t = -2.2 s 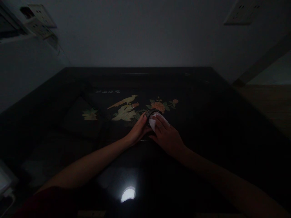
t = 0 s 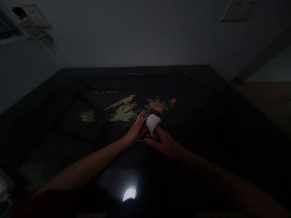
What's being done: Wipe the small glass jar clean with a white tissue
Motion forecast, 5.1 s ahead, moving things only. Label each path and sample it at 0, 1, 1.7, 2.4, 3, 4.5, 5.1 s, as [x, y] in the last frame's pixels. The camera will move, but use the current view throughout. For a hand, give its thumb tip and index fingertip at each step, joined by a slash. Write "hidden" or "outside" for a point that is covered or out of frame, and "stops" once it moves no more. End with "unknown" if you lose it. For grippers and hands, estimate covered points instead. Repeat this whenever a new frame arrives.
right hand: [145, 140]/[143, 128] [150, 134]/[147, 131] [148, 137]/[150, 127] [145, 141]/[146, 126] [146, 138]/[148, 124] [147, 136]/[150, 123] [142, 139]/[143, 127]

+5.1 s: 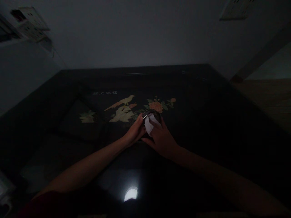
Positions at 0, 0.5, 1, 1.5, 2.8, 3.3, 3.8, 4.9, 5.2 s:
small glass jar: [151, 119] [151, 119] [152, 119] [151, 120] [142, 115] [145, 119] [148, 122] [163, 131] [166, 131]
white tissue: [151, 124] [151, 124] [153, 124] [152, 125] [168, 112] [159, 124] stops
left hand: [144, 116]/[150, 114] [143, 116]/[149, 113] [145, 117]/[150, 114] [144, 116]/[149, 113] [133, 112]/[145, 112] [144, 125]/[145, 109] [151, 130]/[148, 111] [157, 127]/[158, 122] [152, 120]/[151, 117]
right hand: [142, 140]/[143, 127] [143, 140]/[145, 124] [146, 137]/[148, 120] [147, 137]/[145, 125] [170, 110]/[168, 107] [159, 124]/[156, 115] [165, 115]/[166, 111] [171, 134]/[165, 124] [172, 134]/[167, 123]

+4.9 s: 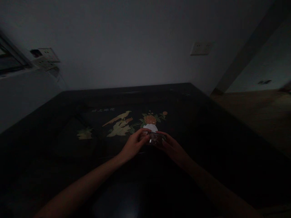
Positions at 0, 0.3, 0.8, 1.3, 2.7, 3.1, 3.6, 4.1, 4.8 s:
small glass jar: [156, 139] [158, 139] [165, 132] [166, 133] [162, 137] [161, 140] [159, 143] [157, 144] [155, 144]
white tissue: [151, 130] [151, 132] [154, 133] [154, 134] [146, 129] [156, 129] [155, 141] [153, 140] [149, 135]
left hand: [150, 136]/[151, 132] [145, 130]/[145, 129] [150, 130]/[147, 131] [150, 133]/[146, 125] [146, 131]/[148, 132] [147, 136]/[157, 129] [154, 138]/[157, 132] [151, 141]/[155, 132] [144, 132]/[153, 130]
right hand: [162, 141]/[157, 133] [162, 141]/[159, 132] [170, 132]/[166, 129] [174, 131]/[164, 129] [165, 137]/[162, 132] [161, 140]/[158, 134] [158, 145]/[155, 137] [158, 145]/[153, 140] [157, 146]/[152, 141]

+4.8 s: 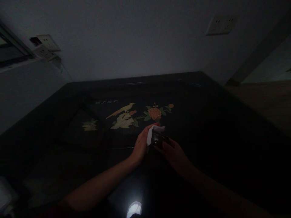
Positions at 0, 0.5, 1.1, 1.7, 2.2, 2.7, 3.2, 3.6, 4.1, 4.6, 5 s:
small glass jar: [160, 140] [162, 145] [159, 144] [161, 146] [163, 146] [157, 139] [158, 139] [164, 144] [160, 144] [163, 145] [163, 145]
white tissue: [153, 133] [159, 144] [152, 139] [154, 140] [159, 141] [152, 133] [152, 134] [159, 141] [152, 139] [157, 141] [157, 143]
left hand: [147, 127]/[158, 125] [155, 143]/[166, 134] [150, 129]/[160, 129] [149, 133]/[159, 131] [153, 137]/[162, 131] [151, 128]/[157, 129] [150, 128]/[156, 129] [157, 139]/[164, 132] [149, 130]/[159, 130] [153, 136]/[162, 132] [152, 136]/[163, 135]
right hand: [162, 142]/[157, 136] [157, 149]/[159, 139] [158, 151]/[160, 138] [157, 151]/[158, 137] [157, 149]/[157, 141] [161, 144]/[157, 136] [163, 140]/[159, 138] [158, 146]/[162, 140] [157, 149]/[161, 140] stops

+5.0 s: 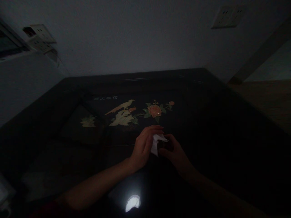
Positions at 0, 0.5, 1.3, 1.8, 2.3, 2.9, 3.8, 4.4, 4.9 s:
small glass jar: [163, 144] [157, 139] [161, 144] [157, 142] [165, 145] [160, 141] [163, 145] [157, 139] [164, 143]
white tissue: [157, 142] [152, 131] [156, 143] [151, 133] [158, 142] [151, 137] [160, 142] [151, 132] [160, 140]
left hand: [152, 135]/[163, 134] [147, 127]/[156, 127] [154, 135]/[164, 137] [147, 128]/[156, 127] [157, 138]/[167, 134] [147, 127]/[158, 128] [155, 137]/[166, 131] [146, 123]/[159, 125] [157, 137]/[166, 130]
right hand: [157, 150]/[162, 140] [158, 147]/[160, 138] [155, 149]/[160, 141] [156, 148]/[159, 138] [156, 152]/[163, 136] [157, 148]/[161, 137] [159, 143]/[160, 141] [161, 141]/[159, 136] [158, 144]/[161, 138]

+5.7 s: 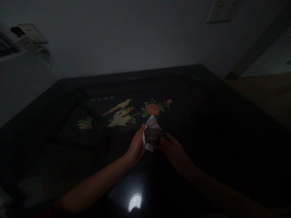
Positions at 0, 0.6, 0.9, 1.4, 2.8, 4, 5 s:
small glass jar: [155, 138] [162, 144] [159, 140] [154, 137] [162, 147] [164, 144] [161, 142]
white tissue: [150, 129] [160, 138] [151, 134] [149, 129] [160, 138] [159, 140] [152, 135]
left hand: [146, 124]/[155, 126] [156, 137]/[164, 126] [146, 130]/[151, 118] [144, 123]/[154, 123] [157, 141]/[163, 129] [156, 138]/[163, 127] [148, 130]/[155, 123]
right hand: [160, 139]/[157, 135] [156, 142]/[158, 137] [157, 141]/[157, 136] [158, 140]/[157, 136] [155, 145]/[158, 138] [154, 152]/[164, 135] [154, 147]/[163, 132]

